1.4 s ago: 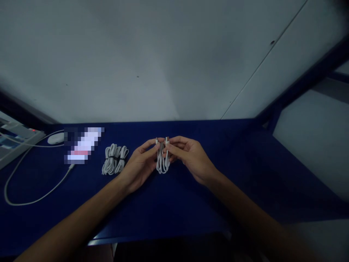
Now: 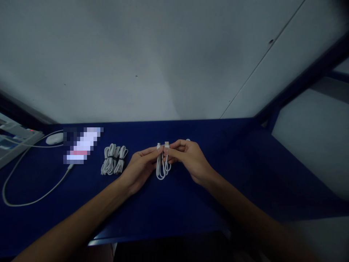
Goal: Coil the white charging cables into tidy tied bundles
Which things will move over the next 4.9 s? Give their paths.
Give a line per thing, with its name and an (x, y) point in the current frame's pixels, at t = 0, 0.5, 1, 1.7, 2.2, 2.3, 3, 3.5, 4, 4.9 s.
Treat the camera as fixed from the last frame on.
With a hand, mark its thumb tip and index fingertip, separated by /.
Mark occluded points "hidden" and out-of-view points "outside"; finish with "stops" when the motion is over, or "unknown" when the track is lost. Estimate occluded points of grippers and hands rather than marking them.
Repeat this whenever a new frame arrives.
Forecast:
right hand: (162, 149)/(168, 151) (161, 150)/(168, 151) (162, 150)/(168, 151) (162, 150)/(168, 151) (161, 150)/(168, 151) (161, 150)/(168, 151) (161, 150)/(168, 151) (162, 149)/(168, 151) (161, 149)/(166, 150) (165, 146)/(160, 146)

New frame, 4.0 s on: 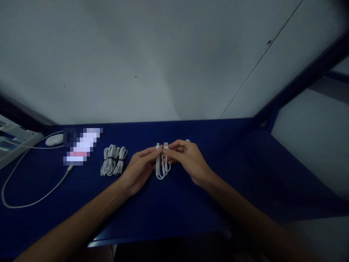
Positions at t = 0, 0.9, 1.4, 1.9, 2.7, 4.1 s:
white USB charging cable: (162, 162) (163, 158) (163, 158) (162, 155) (161, 154) (162, 150)
left hand: (162, 148)/(166, 147) (159, 144)/(168, 143) (157, 144)/(166, 144) (158, 145)/(156, 146) (161, 146)/(163, 135) (152, 139)/(161, 132)
right hand: (161, 150)/(166, 151) (164, 146)/(160, 147) (165, 147)/(160, 146) (169, 141)/(167, 144) (163, 150)/(166, 146) (173, 138)/(170, 142)

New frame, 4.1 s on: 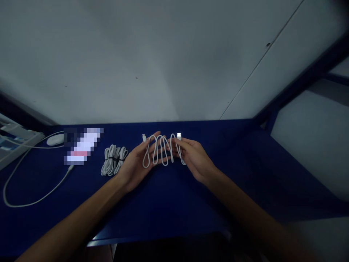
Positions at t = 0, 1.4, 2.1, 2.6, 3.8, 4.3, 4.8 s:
white USB charging cable: (162, 150) (165, 149) (165, 149) (164, 148) (163, 150) (160, 155) (157, 155)
left hand: (152, 139)/(161, 133) (154, 140)/(163, 133) (151, 138)/(160, 133) (150, 139)/(157, 131) (152, 138)/(161, 132) (156, 143)/(164, 133) (160, 146)/(168, 141)
right hand: (173, 138)/(170, 142) (175, 137)/(172, 140) (176, 138)/(173, 138) (178, 136)/(175, 137) (174, 136)/(166, 142) (165, 147)/(162, 152) (160, 154)/(162, 148)

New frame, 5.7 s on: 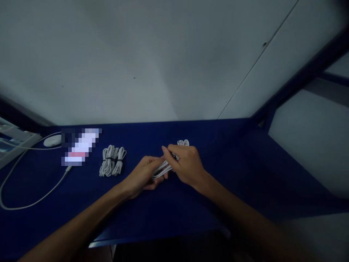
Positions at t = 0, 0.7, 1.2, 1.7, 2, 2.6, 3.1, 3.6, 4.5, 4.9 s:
white USB charging cable: (165, 166) (165, 156) (164, 154) (165, 155) (162, 149) (160, 149) (162, 149) (163, 150) (170, 162) (171, 161)
left hand: (168, 155)/(169, 177) (165, 150)/(165, 165) (163, 151)/(167, 162) (163, 151)/(167, 165) (160, 148)/(165, 161) (158, 147)/(158, 161) (161, 149)/(164, 159) (165, 153)/(170, 153) (170, 158)/(172, 170) (170, 158)/(162, 173)
right hand: (163, 148)/(172, 162) (162, 149)/(164, 149) (160, 147)/(159, 150) (162, 147)/(155, 144) (164, 144)/(157, 143) (164, 145)/(161, 136) (165, 148)/(167, 142) (168, 148)/(168, 142) (164, 149)/(171, 160) (165, 148)/(170, 158)

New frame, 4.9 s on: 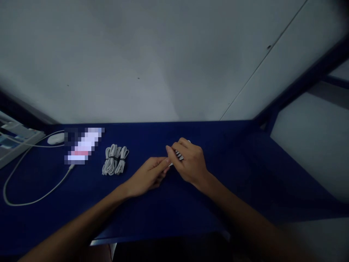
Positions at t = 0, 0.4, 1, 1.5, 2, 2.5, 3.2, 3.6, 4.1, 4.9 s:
white USB charging cable: (173, 161) (170, 164) (168, 164) (165, 169) (166, 167) (168, 170) (171, 165) (168, 150) (153, 141) (162, 146)
black twist tie: hidden hidden hidden hidden hidden hidden hidden hidden (177, 150) (161, 148)
left hand: (172, 158)/(164, 173) (173, 158)/(172, 178) (170, 156)/(172, 172) (171, 163)/(159, 176) (171, 166)/(158, 173) (172, 166)/(164, 178) (174, 159)/(166, 175) (167, 151)/(162, 165) (157, 140)/(153, 152) (162, 149)/(160, 161)
right hand: (168, 148)/(172, 158) (170, 148)/(174, 163) (166, 150)/(171, 163) (161, 157)/(173, 166) (161, 158)/(172, 164) (163, 165)/(176, 166) (164, 160)/(176, 160) (189, 130)/(183, 131) (169, 153)/(174, 151) (163, 149)/(164, 150)

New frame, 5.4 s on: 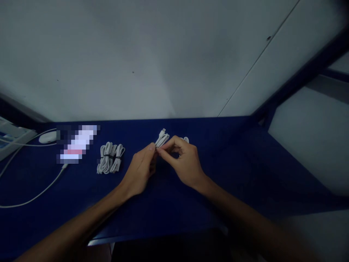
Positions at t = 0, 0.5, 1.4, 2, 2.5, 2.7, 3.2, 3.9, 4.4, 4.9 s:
left hand: (156, 145)/(154, 159) (153, 140)/(153, 157) (159, 145)/(154, 164) (155, 142)/(160, 149) (161, 147)/(162, 143) (160, 147)/(161, 143) (163, 152)/(165, 142) (158, 150)/(166, 148) (159, 149)/(163, 158) (158, 149)/(163, 151)
right hand: (158, 150)/(161, 151) (157, 150)/(162, 148) (160, 153)/(156, 144) (162, 146)/(160, 147) (165, 144)/(162, 147) (165, 145)/(161, 147) (166, 145)/(162, 150) (163, 148)/(159, 156) (163, 147)/(158, 154) (161, 147)/(156, 148)

